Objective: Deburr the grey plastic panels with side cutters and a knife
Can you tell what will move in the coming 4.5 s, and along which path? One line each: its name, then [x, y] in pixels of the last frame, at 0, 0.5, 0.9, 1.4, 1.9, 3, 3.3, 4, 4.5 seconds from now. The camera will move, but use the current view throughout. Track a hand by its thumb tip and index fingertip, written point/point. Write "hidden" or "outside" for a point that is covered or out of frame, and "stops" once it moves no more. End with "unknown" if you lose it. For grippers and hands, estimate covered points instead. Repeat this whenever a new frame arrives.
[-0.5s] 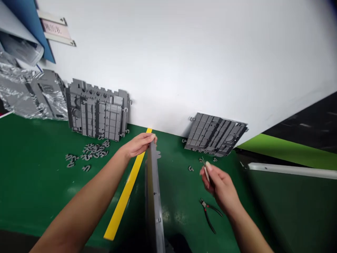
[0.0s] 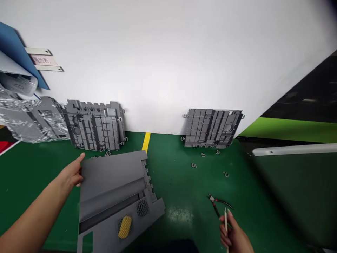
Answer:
grey plastic panel: [116, 200] [152, 211] [153, 203] [157, 203] [196, 197] [181, 181] stops
slim deburring knife: [226, 225] [213, 235] outside outside [229, 221] [184, 140] stops
left hand: [85, 153]/[86, 164] [125, 178]/[123, 181] [205, 231]/[199, 218] [205, 229]/[197, 219] [196, 137]/[188, 140] [181, 131]/[176, 136] stops
right hand: [227, 210]/[220, 220] [211, 212]/[206, 225] [232, 236]/[224, 247] [235, 240]/[225, 252] [226, 199]/[219, 212] [184, 138]/[194, 144] stops

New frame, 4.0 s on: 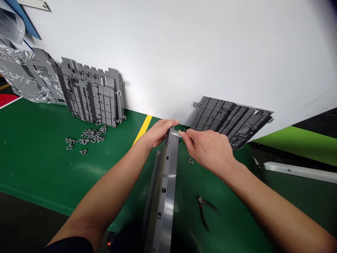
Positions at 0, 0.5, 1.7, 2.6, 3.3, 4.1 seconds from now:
grey plastic panel: [164, 184] [164, 184] [162, 185] [162, 187] [161, 187] [164, 204]
slim deburring knife: [181, 136] [181, 136] [178, 136] [178, 139] [192, 142] outside
left hand: [182, 123]/[174, 128] [181, 123]/[172, 129] [179, 123]/[173, 129] [180, 124]/[172, 129] [176, 127]/[170, 131] [178, 132]/[168, 131]
right hand: [182, 134]/[193, 147] [181, 134]/[194, 147] [179, 137]/[193, 146] [179, 140]/[193, 149] [191, 139]/[204, 155] outside

